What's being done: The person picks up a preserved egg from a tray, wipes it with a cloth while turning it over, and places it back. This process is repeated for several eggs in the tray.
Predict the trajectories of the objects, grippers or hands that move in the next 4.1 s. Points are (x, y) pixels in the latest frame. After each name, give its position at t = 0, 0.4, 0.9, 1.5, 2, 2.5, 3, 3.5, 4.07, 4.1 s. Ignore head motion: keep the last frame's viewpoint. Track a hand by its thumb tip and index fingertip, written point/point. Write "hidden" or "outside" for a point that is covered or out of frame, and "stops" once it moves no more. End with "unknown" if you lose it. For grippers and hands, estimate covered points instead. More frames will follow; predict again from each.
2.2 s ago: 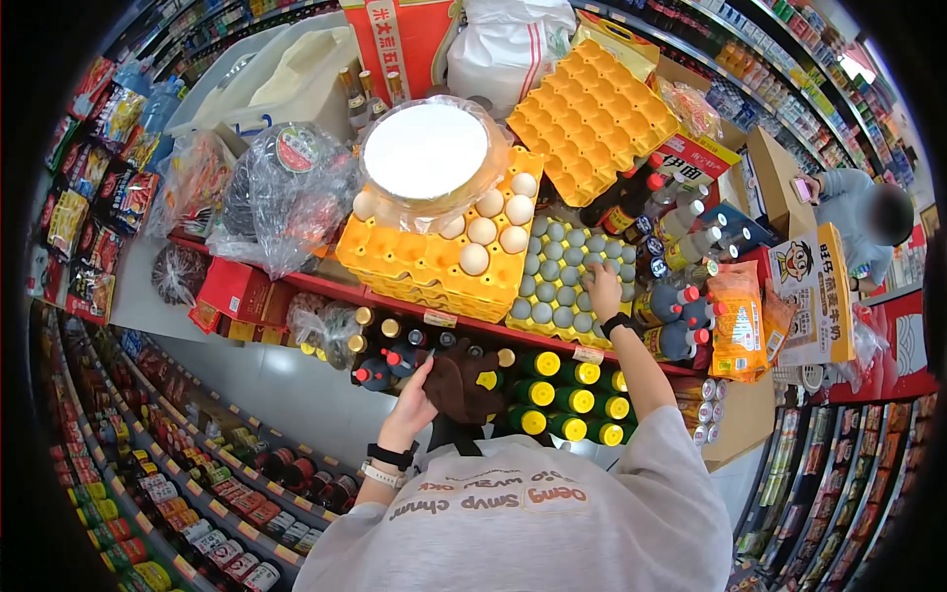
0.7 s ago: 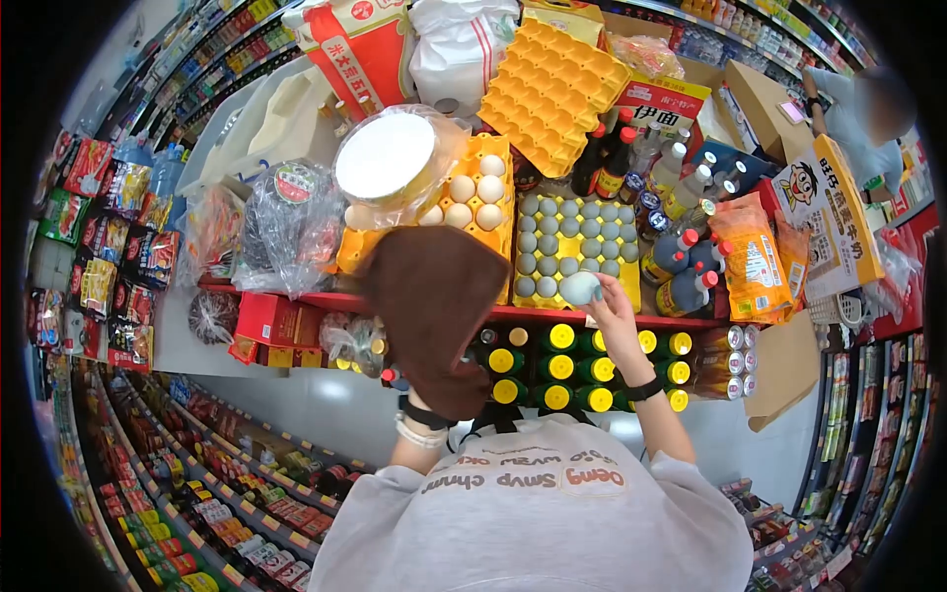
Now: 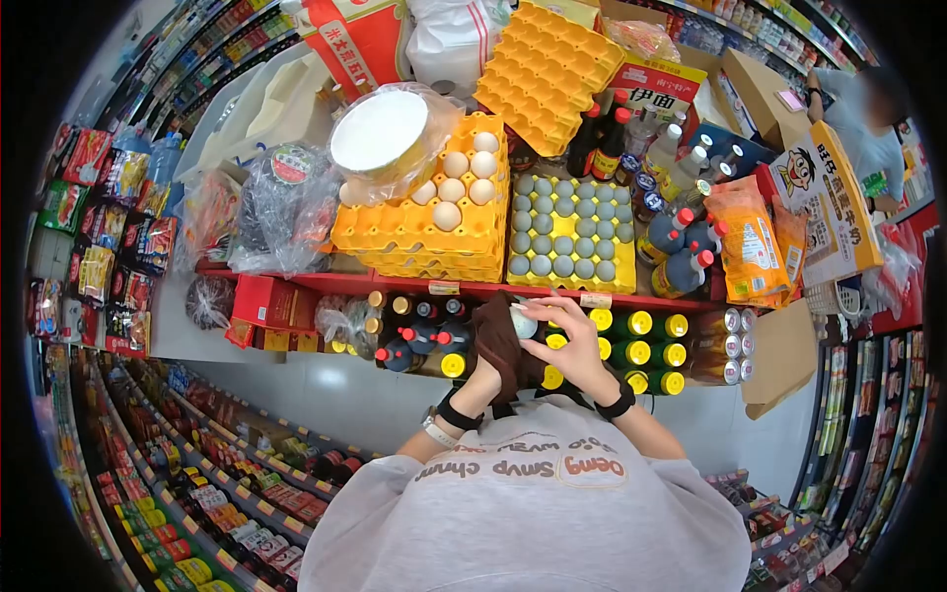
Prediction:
brown cloth: (497, 343) (499, 344) (511, 342) (510, 342) (506, 336) (493, 331) (504, 344) (478, 332) (459, 357) (459, 358)
gray-green preserved egg: (522, 320) (531, 329) (533, 332) (528, 326) (534, 315) (529, 314) (525, 326) (515, 272) (564, 220) (564, 221)
left hand: (534, 347)/(527, 313) (539, 342)/(519, 307) (538, 346)/(540, 316) (544, 332)/(538, 304) (532, 322)/(534, 306) (529, 344)/(527, 306) (525, 332)/(518, 305) (498, 335)/(496, 312) (434, 333)/(443, 330) (434, 333)/(443, 330)
right hand: (527, 342)/(526, 312) (551, 333)/(531, 303) (526, 355)/(538, 297) (540, 337)/(529, 306) (533, 335)/(541, 307) (530, 336)/(543, 290) (523, 351)/(529, 308) (521, 289)/(515, 256) (569, 226)/(569, 210) (569, 227)/(569, 211)

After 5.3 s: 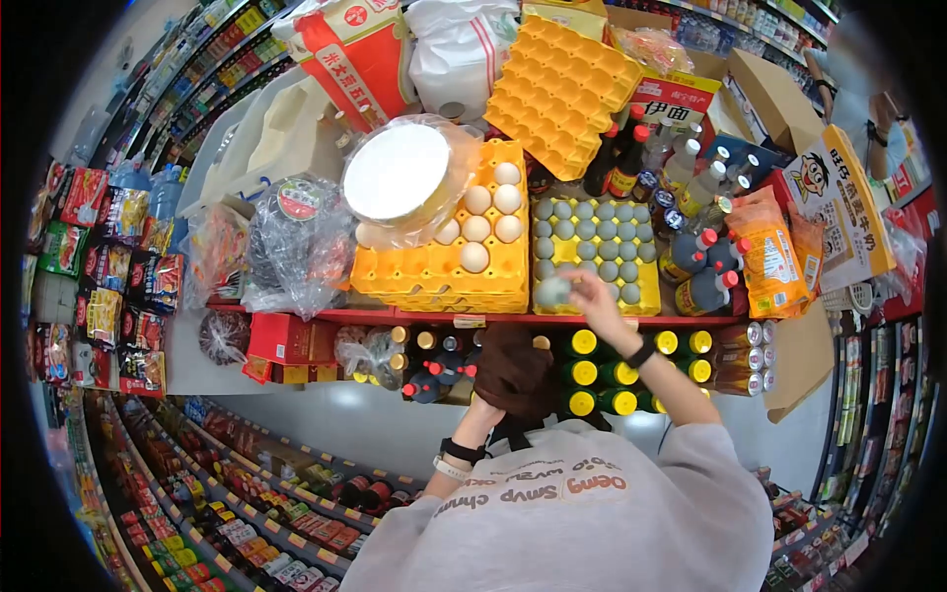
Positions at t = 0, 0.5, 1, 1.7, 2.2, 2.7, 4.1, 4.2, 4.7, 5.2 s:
brown cloth: (512, 370) (550, 369) (568, 369) (571, 385) (573, 378) (579, 367) (533, 382) (524, 382) (506, 367) (491, 373)
gray-green preserved egg: (553, 292) (574, 366) (601, 379) (594, 368) (598, 368) (611, 361) (563, 358) (552, 356) (534, 340) (580, 256)
left hand: (523, 360)/(526, 340) (585, 367)/(570, 341) (596, 372)/(598, 352) (614, 385)/(616, 355) (578, 342)/(603, 341) (606, 360)/(609, 343) (571, 368)/(571, 348) (565, 366)/(558, 343) (517, 343)/(528, 329) (510, 349)/(508, 349)
right hand: (566, 297)/(562, 275) (580, 384)/(589, 360) (602, 396)/(605, 362) (603, 389)/(610, 351) (596, 387)/(603, 351) (598, 386)/(612, 338) (560, 380)/(571, 344) (548, 377)/(556, 340) (526, 365)/(534, 320) (579, 270)/(582, 240)

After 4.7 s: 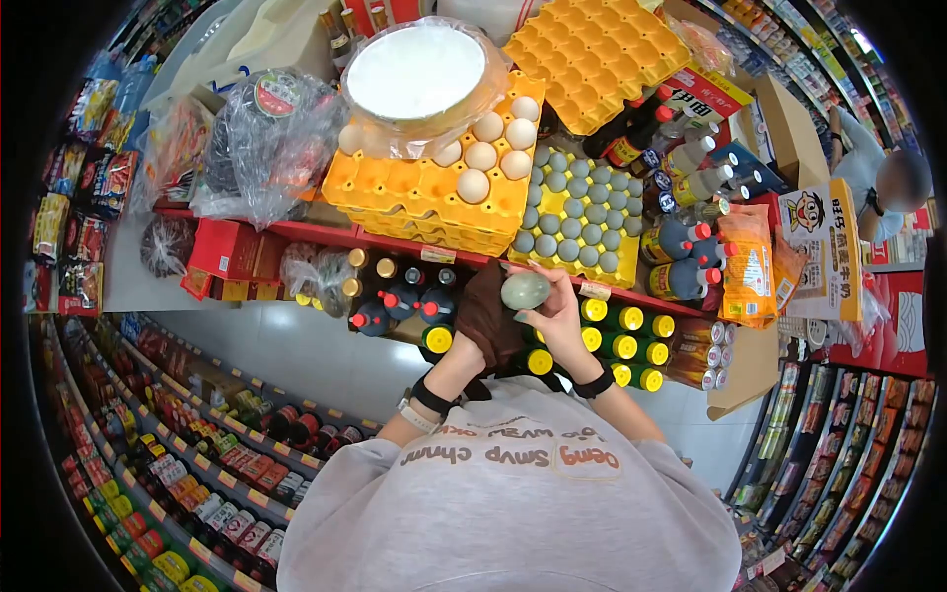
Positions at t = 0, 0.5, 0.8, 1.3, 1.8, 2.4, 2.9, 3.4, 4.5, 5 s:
brown cloth: (487, 314) (469, 318) (463, 328) (455, 328) (459, 327) (507, 311) (532, 326) (539, 338) (547, 340) (535, 328)
gray-green preserved egg: (525, 290) (577, 213) (559, 198) stops
gray-green preserved egg: (533, 195) (533, 195) (533, 195) (533, 195) (533, 194) (539, 291) (564, 329) (582, 329) (586, 325) (582, 345)
left hand: (505, 290)/(517, 276) (495, 295)/(490, 294) (480, 306)/(478, 300) (451, 302)/(453, 302) (435, 304)/(447, 292) (523, 302)/(530, 283) (561, 324)/(557, 307) (551, 316)/(560, 301) (579, 344)/(580, 306) (562, 327)/(564, 299)
right hand: (513, 315)/(529, 268) (572, 227)/(582, 198) (556, 206)/(564, 189) (549, 207)/(556, 188) (529, 198)/(541, 190) (545, 302)/(557, 282) (557, 344)/(579, 332) (591, 339)/(589, 303) (600, 342)/(605, 300) (573, 364)/(601, 309)

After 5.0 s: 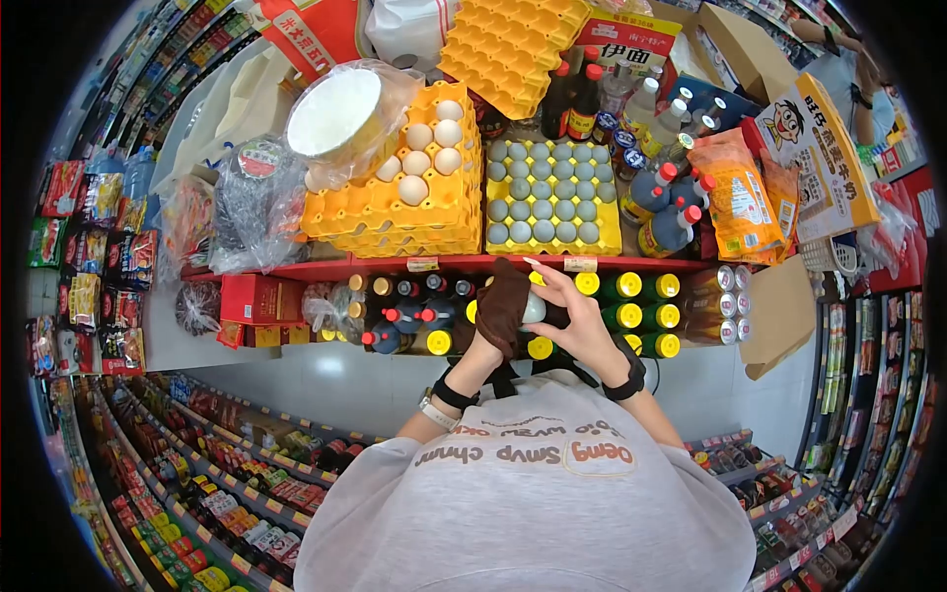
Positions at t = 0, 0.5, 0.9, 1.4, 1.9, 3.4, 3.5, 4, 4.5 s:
brown cloth: (502, 306) (494, 310) (491, 315) (485, 311) (474, 312) (453, 323) (453, 324) (462, 320) (480, 295)
gray-green preserved egg: (531, 308) (524, 305) (522, 303) (515, 303) (511, 276) (498, 189) stops
gray-green preserved egg: (607, 192) (607, 192) (607, 192) (607, 192) (607, 192) (607, 192) (606, 192) (605, 189) (561, 202)
left hand: (526, 299)/(527, 273) (529, 306)/(517, 281) (535, 315)/(518, 277) (506, 286)/(513, 274) (486, 285)/(480, 274) (425, 296)/(436, 290) (424, 298)/(434, 292) (442, 293)/(448, 292) (507, 271)/(507, 257)
right hand: (530, 329)/(538, 266) (524, 330)/(535, 272) (535, 323)/(541, 267) (529, 324)/(520, 278) (524, 281)/(506, 244) (559, 157)/(564, 142) (588, 164)/(591, 146) (605, 171)/(602, 165) (577, 211)/(575, 193)

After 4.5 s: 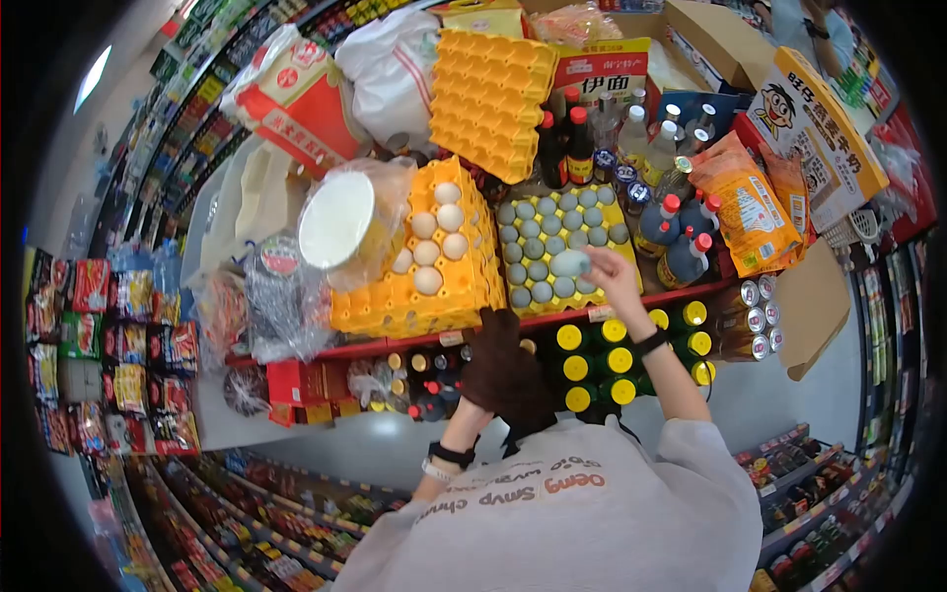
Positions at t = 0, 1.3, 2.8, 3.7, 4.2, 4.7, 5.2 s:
brown cloth: (505, 371) (544, 378) (494, 387) (487, 386) (485, 387) (527, 362) (527, 375)
gray-green preserved egg: (570, 263) (571, 355) (608, 205) hidden hidden (614, 237) (614, 237)
gray-green preserved egg: (593, 216) (593, 216) (593, 216) (593, 216) (603, 196) (584, 262) (546, 374)
left hand: (527, 346)/(525, 331) (576, 368)/(579, 338) (492, 371)/(487, 358) (468, 367)/(470, 353) (470, 364)/(473, 352) (524, 358)/(525, 334) (535, 365)/(537, 342)
right hand: (587, 269)/(582, 251) (566, 376)/(570, 322) (601, 212)/(606, 191) (607, 214)/(608, 204) (597, 220)/(598, 201) (542, 365)/(545, 343) (555, 391)/(553, 362)

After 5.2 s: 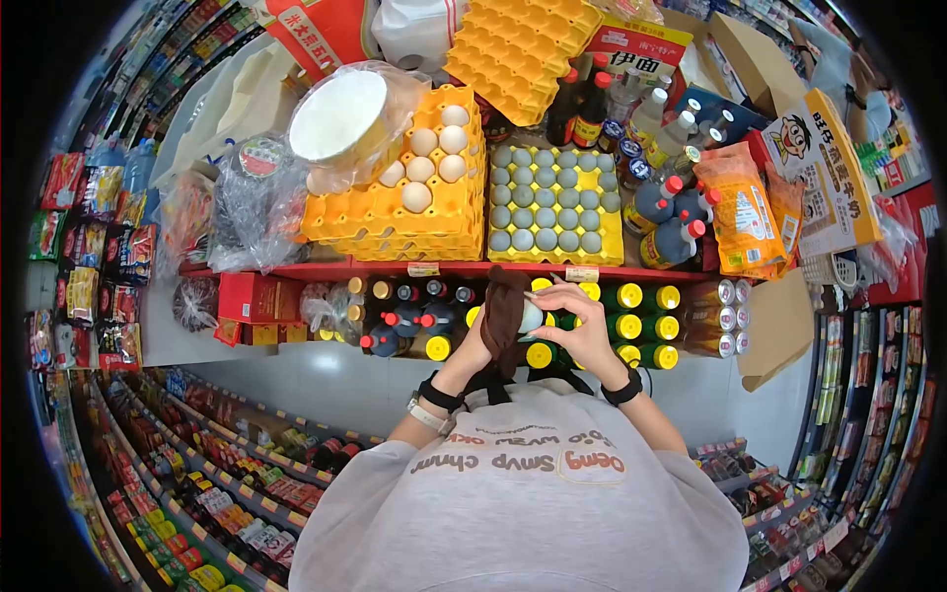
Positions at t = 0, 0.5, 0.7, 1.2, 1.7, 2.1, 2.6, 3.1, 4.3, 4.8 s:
brown cloth: (503, 315) (492, 316) (497, 316) (507, 297) (492, 309) (493, 308) (499, 303) (490, 307) (494, 317) (475, 322)
gray-green preserved egg: (527, 315) (514, 311) (522, 311) (520, 314) (517, 316) (518, 313) (530, 291) (526, 298) (543, 300) (548, 302)
left hand: (514, 306)/(519, 284) (488, 287)/(510, 279) (500, 285)/(516, 282) (502, 296)/(510, 281) (502, 289)/(509, 266) (497, 286)/(510, 276) (504, 297)/(509, 277) (504, 296)/(501, 268) (526, 320)/(510, 263) (530, 339)/(518, 303)
right hand: (533, 335)/(537, 303) (511, 337)/(510, 290) (521, 332)/(518, 288) (526, 325)/(528, 266) (530, 335)/(537, 268) (523, 336)/(522, 296) (532, 305)/(537, 277) (539, 305)/(540, 283) (566, 301)/(557, 278) (573, 311)/(556, 274)

